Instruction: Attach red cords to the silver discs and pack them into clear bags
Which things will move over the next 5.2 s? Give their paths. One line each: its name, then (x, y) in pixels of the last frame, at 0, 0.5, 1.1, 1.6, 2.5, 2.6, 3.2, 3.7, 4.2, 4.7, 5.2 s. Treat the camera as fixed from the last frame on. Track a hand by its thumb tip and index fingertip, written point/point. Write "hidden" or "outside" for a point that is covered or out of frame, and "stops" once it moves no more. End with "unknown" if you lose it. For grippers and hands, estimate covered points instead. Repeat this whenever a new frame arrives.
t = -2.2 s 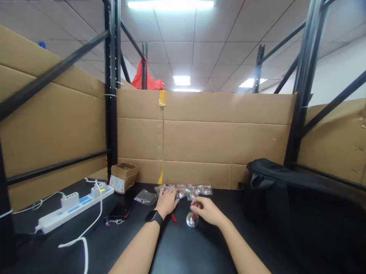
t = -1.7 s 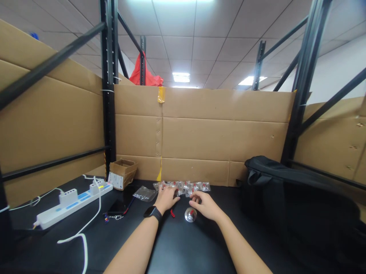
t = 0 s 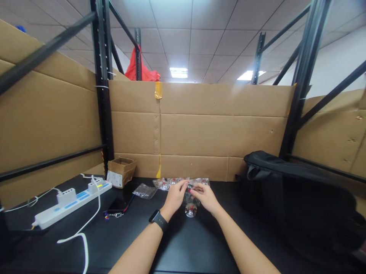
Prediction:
small clear plastic bag: (189, 193) (192, 191) (150, 182) (141, 187) (141, 187) (141, 187) (141, 187) (141, 187) (141, 187) hidden hidden
small clear plastic bag: (164, 186) (164, 186) (164, 186) (166, 186) (189, 188) (190, 187) (191, 192) (192, 192) (185, 185) (147, 184) hidden
left hand: (187, 183)/(191, 183) (190, 189)/(191, 188) (147, 178)/(144, 171) (165, 185)/(166, 178) (185, 180)/(190, 182) (189, 185)/(190, 183) (190, 189)/(189, 181) (190, 190)/(188, 184) (179, 181)/(179, 175) (141, 180)/(140, 177) unknown
right hand: (190, 191)/(190, 189) (197, 183)/(195, 181) (195, 191)/(197, 181) (196, 191)/(197, 180) (192, 189)/(191, 187) (194, 187)/(192, 185) (192, 191)/(191, 191) (195, 185)/(192, 188) (195, 187)/(195, 181) (197, 185)/(196, 183) (198, 186)/(196, 185)

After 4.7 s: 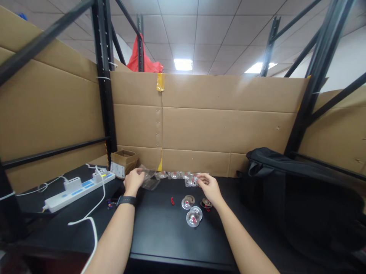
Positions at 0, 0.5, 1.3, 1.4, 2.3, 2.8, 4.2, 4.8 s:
bunch of empty clear bags: (150, 183) (150, 183) (152, 181) (152, 181) (148, 179) stops
small clear plastic bag: (162, 175) (162, 175) (162, 175) (162, 175) (162, 175) hidden (167, 184) (189, 179)
right hand: (197, 179)/(197, 177) (198, 180)/(196, 179) (196, 182)/(194, 181) (196, 182)/(194, 181) (194, 185)/(192, 184) (193, 186)/(192, 185) (191, 187)/(190, 187) (190, 182)/(193, 172)

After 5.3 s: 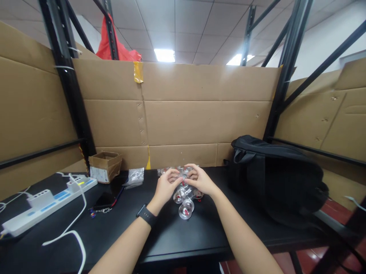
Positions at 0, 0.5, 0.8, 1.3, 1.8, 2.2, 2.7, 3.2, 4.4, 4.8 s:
small clear plastic bag: (184, 188) (185, 185) (186, 178) (179, 175) (135, 172) hidden hidden hidden hidden hidden
small clear plastic bag: hidden hidden hidden hidden (163, 172) (163, 172) (163, 172) (163, 172) (186, 182) (186, 187)
left hand: (183, 178)/(179, 174) (184, 179)/(182, 177) (182, 180)/(180, 172) (173, 175)/(172, 171) (130, 175)/(131, 175) (135, 180)/(134, 176) (145, 178)/(143, 177) (167, 177)/(167, 169) (183, 177)/(184, 175) (184, 179)/(186, 177)
right hand: (185, 182)/(185, 169) (186, 179)/(188, 181) (189, 171)/(190, 173) (186, 178)/(188, 168) (187, 177)/(188, 169) (186, 178)/(186, 171) (186, 179)/(185, 172) (187, 179)/(186, 173) (191, 171)/(190, 169) (190, 178)/(190, 180)

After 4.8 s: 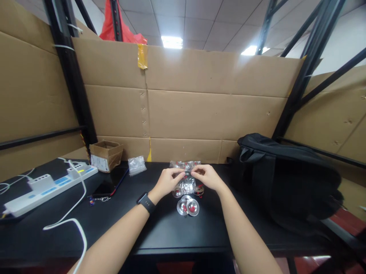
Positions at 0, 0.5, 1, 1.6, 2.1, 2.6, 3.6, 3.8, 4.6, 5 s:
small clear plastic bag: (188, 183) (190, 183) (189, 178) (185, 171) (178, 175) (149, 160) hidden hidden hidden hidden
left hand: (185, 173)/(187, 171) (186, 174)/(187, 173) (185, 171)/(186, 170) (182, 170)/(181, 163) (180, 168)/(178, 168) (148, 163)/(142, 164) (137, 170)/(134, 168) (140, 169)/(140, 167) (147, 168)/(143, 168) (148, 167)/(146, 172)
right hand: (192, 173)/(191, 175) (194, 176)/(194, 178) (192, 174)/(192, 177) (190, 170)/(190, 165) (185, 174)/(185, 178) (185, 176)/(184, 176) (183, 179)/(183, 179) stops

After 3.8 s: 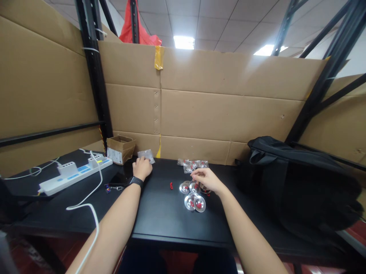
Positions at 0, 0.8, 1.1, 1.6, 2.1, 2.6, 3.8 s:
bunch of empty clear bags: (146, 157) (146, 157) (152, 160) (151, 160) (153, 161) (160, 163) (193, 165)
left hand: (150, 164)/(150, 162) (156, 164)/(153, 164) (157, 163)/(155, 168) (154, 165)/(150, 163) (156, 165)/(146, 150) (158, 162)/(159, 160) (191, 170)/(187, 154)
right hand: (192, 177)/(191, 177) (192, 178)/(191, 177) (192, 178)/(191, 177) (192, 178)/(191, 178) (192, 179)/(191, 178) (191, 178)/(190, 177) (196, 166)/(196, 163)

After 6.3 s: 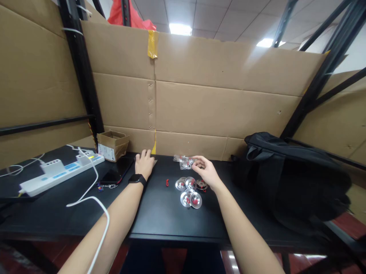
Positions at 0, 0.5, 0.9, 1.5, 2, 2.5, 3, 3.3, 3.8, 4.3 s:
small clear plastic bag: (185, 164) (185, 164) (185, 164) (187, 166) (185, 164) (184, 164) (186, 162) (195, 167) (195, 155) (184, 161)
silver disc with red cord: hidden hidden hidden hidden (185, 167) (184, 166) (184, 164) (194, 171) (191, 180) (191, 180)
left hand: (155, 160)/(155, 163) (154, 162)/(154, 165) (154, 160)/(153, 164) (160, 157)/(164, 156) (181, 162)/(183, 161) (182, 160)/(181, 162) (178, 162)/(178, 165) (185, 175)/(186, 177) (187, 175)/(186, 169) (177, 163)/(174, 154)
right hand: (193, 166)/(192, 159) (201, 162)/(199, 160) (197, 167)/(195, 162) (187, 171)/(183, 160) (186, 162)/(187, 154) (187, 159)/(185, 161) (192, 157)/(190, 158) (198, 158)/(196, 161) (202, 153)/(203, 154) (188, 164)/(193, 155)

